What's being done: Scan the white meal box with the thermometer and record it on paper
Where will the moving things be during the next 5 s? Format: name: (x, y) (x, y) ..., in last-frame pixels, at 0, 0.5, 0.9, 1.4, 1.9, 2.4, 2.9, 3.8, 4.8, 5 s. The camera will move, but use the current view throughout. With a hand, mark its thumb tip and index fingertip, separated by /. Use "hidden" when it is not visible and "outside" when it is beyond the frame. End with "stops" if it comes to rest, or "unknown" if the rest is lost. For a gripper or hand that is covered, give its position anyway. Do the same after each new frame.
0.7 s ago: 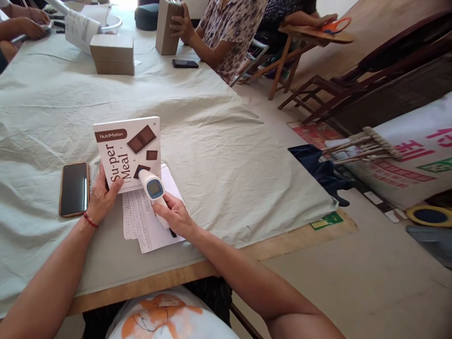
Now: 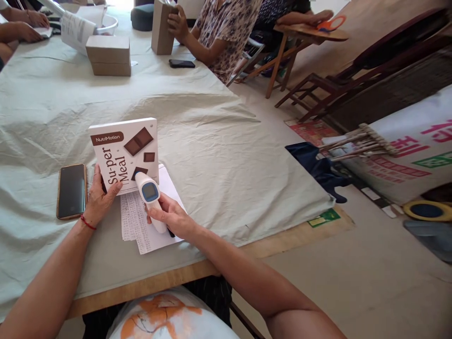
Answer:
white Super Meal box: (125, 155) (122, 155) (123, 156) (117, 149) (105, 150) stops
white and blue infrared thermometer: (150, 196) (187, 178) (185, 177) (177, 180) (181, 184) stops
black pen: (169, 229) (169, 229) (169, 229) (169, 229) (165, 211) (173, 217) (178, 206) (175, 217) stops
left hand: (121, 182)/(108, 165) (121, 180)/(113, 168) (121, 182)/(109, 167) (114, 178)/(86, 157) (106, 177)/(72, 157) (149, 226)/(144, 195) (149, 227)/(142, 195) (147, 220)/(143, 195) stops
right hand: (148, 210)/(147, 206) (178, 188)/(177, 185) (174, 188)/(173, 181) (175, 190)/(180, 180) (159, 204)/(156, 195) (164, 210)/(162, 198) (155, 212)/(153, 213) (154, 214)/(156, 220) stops

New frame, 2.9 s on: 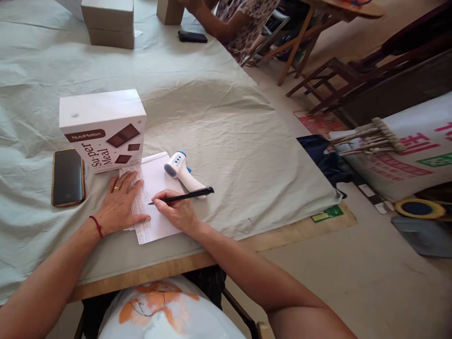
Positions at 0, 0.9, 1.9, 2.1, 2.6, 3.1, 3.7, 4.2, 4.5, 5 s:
black pen: (182, 197) (177, 208) (177, 207) (178, 207) (179, 206) (179, 206) (180, 210) (180, 209) stops
right hand: (155, 201)/(153, 202) (154, 204)/(156, 210) (154, 204)/(157, 209) (155, 204)/(157, 210) (155, 203)/(158, 208) (156, 203)/(159, 208) (157, 203)/(159, 210) (157, 204)/(159, 210) (157, 205)/(160, 211) (159, 203)/(161, 207)

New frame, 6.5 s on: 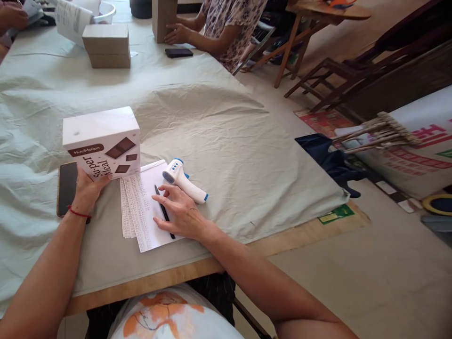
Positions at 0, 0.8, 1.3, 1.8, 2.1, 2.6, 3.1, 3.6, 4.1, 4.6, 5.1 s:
white and blue infrared thermometer: (183, 181) (176, 175) (177, 175) (150, 184) (151, 188) (152, 191) (163, 193) (187, 177) (187, 177) (179, 175) (185, 181)
black pen: (165, 211) (164, 230) stops
right hand: (156, 215)/(151, 199) (173, 188)/(177, 173) (172, 187)/(172, 182) (149, 195)/(151, 201) (148, 199)/(146, 202) (149, 203)/(148, 203) (156, 203)/(153, 201) (179, 180)/(173, 178) (177, 181)/(174, 182) (179, 185)/(182, 173) (165, 200)/(150, 202)

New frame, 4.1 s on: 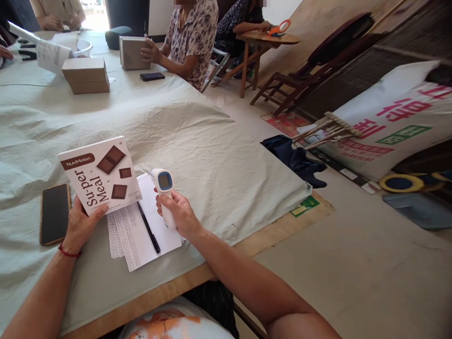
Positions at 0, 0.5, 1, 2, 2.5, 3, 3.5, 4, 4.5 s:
black pen: (148, 227) (148, 227) (148, 227) (172, 227) (164, 228) (166, 232) stops
left hand: (107, 204)/(93, 194) (109, 208)/(94, 197) (107, 207)/(89, 191) (139, 236)/(134, 216) (148, 252)/(134, 215) (136, 237)/(132, 220) stops
right hand: (158, 196)/(157, 197) (164, 199)/(166, 186) (152, 215)/(138, 219) (157, 218)/(151, 221) (144, 228)/(141, 226) (142, 232)/(145, 236) stops

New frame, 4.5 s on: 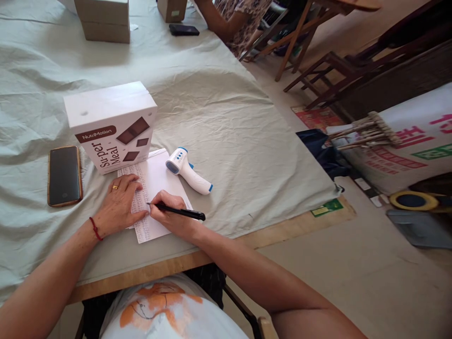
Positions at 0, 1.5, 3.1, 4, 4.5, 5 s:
white Super Meal box: (112, 129) (112, 129) (112, 129) (107, 126) (105, 125) (123, 139)
white and blue infrared thermometer: (187, 170) (187, 170) (187, 170) (187, 170) (187, 170) (178, 164)
black pen: (177, 210) (179, 209) (185, 203) (168, 201) stops
right hand: (155, 207)/(157, 210) (156, 205)/(158, 209) (158, 201)/(160, 204) (156, 206)/(152, 185) (150, 216)/(151, 187) (171, 181)/(174, 169)

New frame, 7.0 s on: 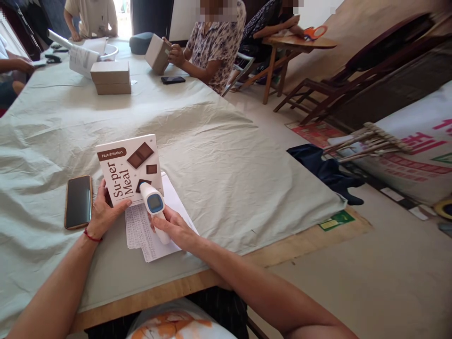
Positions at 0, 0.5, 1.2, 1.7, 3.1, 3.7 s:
white Super Meal box: (130, 170) (128, 169) (114, 164) (113, 161) (123, 162) (123, 162)
white and blue infrared thermometer: (155, 206) (183, 191) (182, 183) (193, 191) stops
black pen: (172, 220) (172, 220) (172, 220) (172, 220) hidden (186, 224)
left hand: (131, 200)/(115, 179) (131, 199)/(118, 181) (123, 193)/(98, 173) (120, 189)/(102, 173) (164, 242)/(156, 210) (165, 249)/(149, 203)
right hand: (151, 218)/(151, 218) (176, 197)/(173, 196) (178, 195)/(180, 181) (171, 202)/(172, 194) unknown

